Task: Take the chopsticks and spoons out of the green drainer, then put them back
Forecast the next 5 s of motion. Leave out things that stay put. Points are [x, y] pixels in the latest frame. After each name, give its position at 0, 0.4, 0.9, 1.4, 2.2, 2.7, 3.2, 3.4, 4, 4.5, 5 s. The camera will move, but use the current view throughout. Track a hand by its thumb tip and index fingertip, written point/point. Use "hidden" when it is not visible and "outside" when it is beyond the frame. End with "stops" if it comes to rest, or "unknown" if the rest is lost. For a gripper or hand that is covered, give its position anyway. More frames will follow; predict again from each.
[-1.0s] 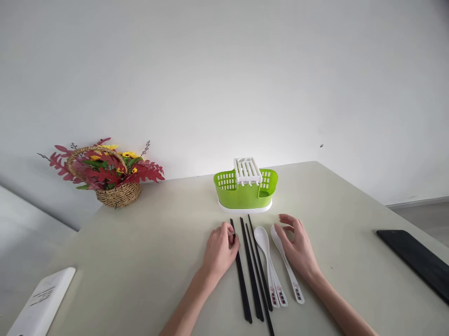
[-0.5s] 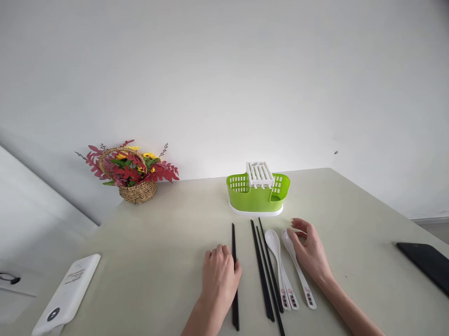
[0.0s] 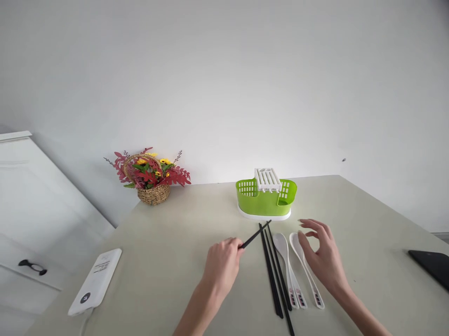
pair of black chopsticks: [242, 246] [258, 238] [267, 194] [250, 175] stops
pair of black chopsticks: [271, 273] [271, 273] [271, 273] [271, 273] [271, 273] [271, 273] [270, 271] [267, 270] [247, 222] [251, 221] [253, 223]
left hand: [240, 250]/[244, 254] [261, 242]/[263, 240] [233, 221]/[244, 232] [237, 216]/[241, 233] [235, 215]/[240, 232] [234, 214]/[237, 230] [233, 218]/[237, 233] [234, 218]/[237, 233] [238, 224]/[256, 236] [252, 232]/[258, 233] [257, 238]/[259, 238]
right hand: [297, 232]/[297, 223] [258, 221]/[266, 233] [276, 178]/[281, 190] [252, 155]/[257, 164] [251, 162]/[255, 154] [260, 220]/[254, 222] [252, 241]/[252, 230] [243, 241]/[245, 230] [242, 197]/[245, 206] [250, 206]/[255, 214] [254, 201]/[259, 211]

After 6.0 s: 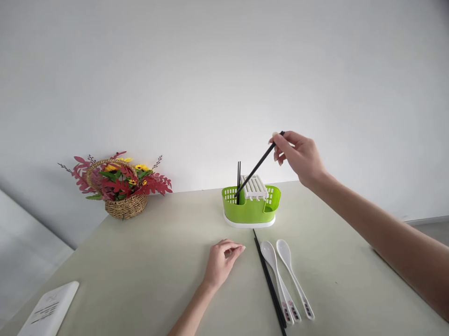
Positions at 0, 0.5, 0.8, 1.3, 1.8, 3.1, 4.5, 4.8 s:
pair of black chopsticks: [259, 164] [232, 185] [232, 188] [236, 186] stops
pair of black chopsticks: [269, 282] [269, 282] [269, 282] [269, 282] [269, 282] [259, 292] [244, 233] [252, 196]
left hand: [244, 247]/[247, 250] [243, 244]/[245, 252] [242, 243]/[243, 251] [242, 242]/[242, 250] [243, 246]/[241, 254] [223, 232]/[224, 239] [246, 251]/[250, 249] [247, 252]/[250, 261]
right hand: [273, 135]/[271, 147] [230, 165]/[232, 173] [232, 168]/[233, 169] [247, 219]/[246, 224] [257, 246]/[260, 239] [231, 256]/[232, 244] [245, 214]/[248, 221] [268, 162]/[267, 172]

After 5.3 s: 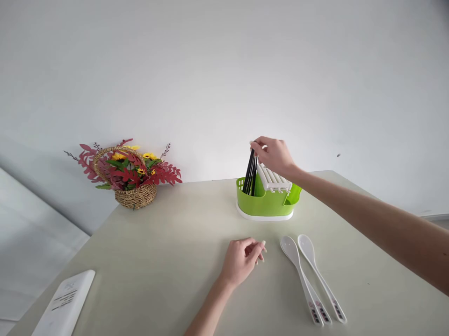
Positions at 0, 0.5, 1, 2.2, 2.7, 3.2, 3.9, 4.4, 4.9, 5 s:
white spoon: [321, 277] [321, 277] [321, 277] [270, 165] [257, 187] [255, 192] stops
white spoon: [302, 278] [302, 278] [302, 278] [302, 278] [302, 278] [302, 278] [306, 274] [286, 205] [246, 174] [242, 178]
right hand: [252, 143]/[252, 153] [252, 151]/[252, 146] [303, 220]/[296, 222] [288, 151]/[282, 150] [281, 192]/[260, 186] [279, 201]/[268, 197] [297, 240]/[307, 255] [295, 181]/[297, 195] [254, 169]/[257, 172] [249, 176]/[253, 180]

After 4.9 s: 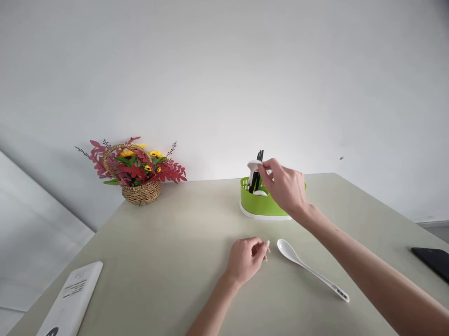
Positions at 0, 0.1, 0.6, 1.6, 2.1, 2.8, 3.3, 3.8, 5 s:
green drainer: [267, 201] [267, 201] [267, 201] [267, 201] [267, 201] [267, 201] [267, 201] [267, 201] [304, 180]
white spoon: [252, 172] [247, 177] [245, 184] [249, 187] stops
white spoon: [311, 270] [311, 270] [311, 270] [311, 270] [298, 266] [230, 167] [243, 174] [241, 178] [241, 178]
left hand: [270, 243]/[270, 258] [269, 243]/[270, 258] [270, 243]/[270, 258] [269, 244]/[269, 252] [277, 249]/[276, 255] [214, 171]/[219, 165] [226, 177]/[242, 172] [233, 188]/[240, 168] [299, 195]/[277, 178]
right hand: [260, 167]/[263, 171] [255, 175]/[258, 178] [253, 186]/[255, 190] [314, 262]/[313, 259] [302, 267]/[301, 276] [313, 263]/[302, 256] [310, 261]/[301, 258] [311, 261]/[302, 261] [305, 259]/[300, 259]

